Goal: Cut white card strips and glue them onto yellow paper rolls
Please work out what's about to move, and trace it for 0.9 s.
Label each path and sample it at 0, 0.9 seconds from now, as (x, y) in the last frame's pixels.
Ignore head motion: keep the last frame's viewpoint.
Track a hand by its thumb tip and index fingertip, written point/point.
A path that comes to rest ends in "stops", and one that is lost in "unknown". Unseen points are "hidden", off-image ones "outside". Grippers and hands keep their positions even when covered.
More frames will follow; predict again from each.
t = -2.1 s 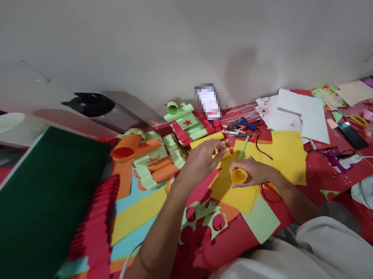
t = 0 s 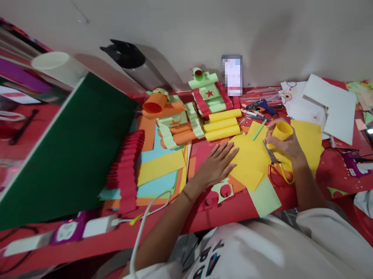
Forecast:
short yellow paper tube: (282, 132) (274, 137)
left hand: (235, 164)/(240, 148) (252, 183)/(256, 166)
right hand: (265, 138)/(269, 129) (257, 144)/(260, 133)

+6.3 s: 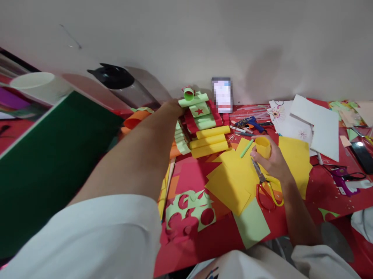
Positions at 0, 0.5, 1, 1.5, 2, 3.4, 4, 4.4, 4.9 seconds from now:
short yellow paper tube: (262, 147) (263, 145) (254, 150) (235, 161) (230, 166) (221, 154) (215, 153) stops
thin wooden stick: hidden hidden hidden (227, 154) (236, 167) (224, 148) (214, 146) stops
right hand: (250, 152)/(253, 140) (252, 151)/(253, 140) (242, 157)/(248, 151) (223, 169)/(226, 158) (217, 175)/(218, 160) (231, 148)/(231, 148) (221, 145)/(221, 146) (220, 145)/(220, 146) (224, 144)/(221, 146)

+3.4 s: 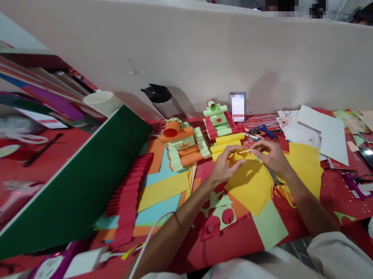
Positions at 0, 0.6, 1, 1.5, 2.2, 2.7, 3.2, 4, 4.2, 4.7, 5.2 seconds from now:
short yellow paper tube: (240, 157) (234, 156) (233, 156) (233, 155) (232, 156) (232, 161) stops
thin wooden stick: (244, 150) (235, 149) (235, 148) (235, 149) (233, 151) (234, 151) (235, 152) (240, 152) stops
left hand: (244, 161)/(242, 148) (239, 160)/(234, 147) (238, 161)/(233, 147) (238, 161)/(233, 147) (237, 163)/(233, 146) (232, 151)/(234, 152) (231, 152)/(233, 152) (233, 152)/(233, 154) (233, 152)/(232, 155) stops
right hand: (250, 150)/(249, 151) (241, 148)/(240, 149) (243, 147)/(242, 148) (244, 146)/(241, 149) (240, 148)/(238, 151) (240, 150)/(237, 153) (239, 151)/(238, 154) (248, 143)/(246, 143) (264, 139)/(264, 141) (279, 145)/(275, 146) (289, 141)/(287, 141)

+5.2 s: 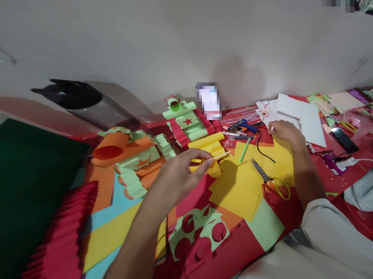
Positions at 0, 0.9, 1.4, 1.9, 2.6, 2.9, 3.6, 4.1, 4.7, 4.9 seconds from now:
light green pen: (245, 150) (245, 150) (245, 150) (248, 155) (232, 139) (230, 138) (236, 141) (233, 148) stops
right hand: (273, 132)/(271, 133) (264, 140)/(264, 142) (247, 136)/(245, 139) (251, 152)/(248, 152) (237, 144)/(230, 139) (231, 140)/(230, 143) (224, 150)/(222, 149) (222, 155)/(221, 156) stops

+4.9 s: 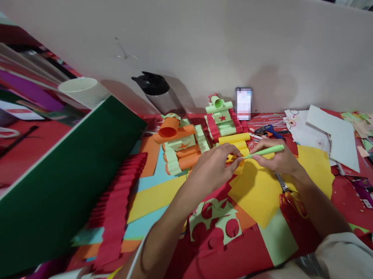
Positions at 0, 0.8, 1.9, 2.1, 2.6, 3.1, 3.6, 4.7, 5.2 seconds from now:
thin wooden stick: (247, 157) (248, 157) (246, 158) (247, 158) (247, 156) (269, 184) (256, 175) stops
light green pen: (265, 152) (268, 150) (265, 151) (265, 152) (285, 143) (273, 166) (274, 177) (289, 168) (281, 179)
left hand: (239, 158)/(239, 158) (240, 157)/(241, 158) (240, 159)/(239, 159) (240, 159)/(239, 160) (239, 156)/(238, 158) (262, 185)/(263, 183) (256, 178)/(253, 177) (256, 180)/(249, 176) (257, 183)/(250, 180)
right hand: (252, 157)/(250, 158) (253, 155)/(250, 154) (253, 156)/(251, 157) (253, 157)/(251, 157) (274, 144)/(265, 142) (268, 164)/(262, 162) (257, 177)/(259, 172) (284, 162)/(272, 162) (269, 178)/(266, 175)

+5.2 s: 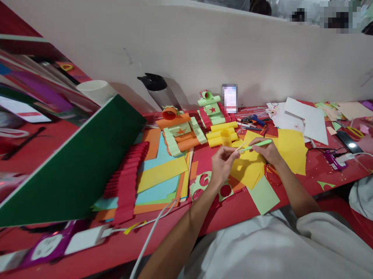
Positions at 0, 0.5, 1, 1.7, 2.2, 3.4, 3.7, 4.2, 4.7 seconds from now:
thin wooden stick: (240, 147) (238, 149) (240, 148) (244, 154) (240, 155) (239, 155) (240, 155) (239, 155) (237, 151)
light green pen: (258, 145) (254, 146) (256, 141) (250, 143) (250, 143) (250, 143) (250, 143) (250, 143) hidden
teal-handled pliers: hidden hidden hidden hidden hidden hidden hidden (287, 125) (260, 147)
yellow card sheet: (292, 150) (292, 150) (292, 150) (292, 150) (296, 149) (301, 145) (296, 144) stops
left hand: (240, 151)/(236, 152) (239, 152)/(235, 154) (240, 153)/(236, 154) (245, 161)/(243, 157) (244, 160)/(243, 156) (244, 159)/(242, 156) (244, 159)/(242, 156) (245, 158)/(242, 152) (240, 157)/(237, 143)
right hand: (250, 148)/(249, 147) (245, 152)/(246, 150) (255, 137)/(259, 129) (242, 149)/(239, 149) (273, 145)/(278, 133) (285, 142)/(277, 140) (282, 135)/(276, 133) (296, 121)/(295, 116) (270, 135)/(266, 136)

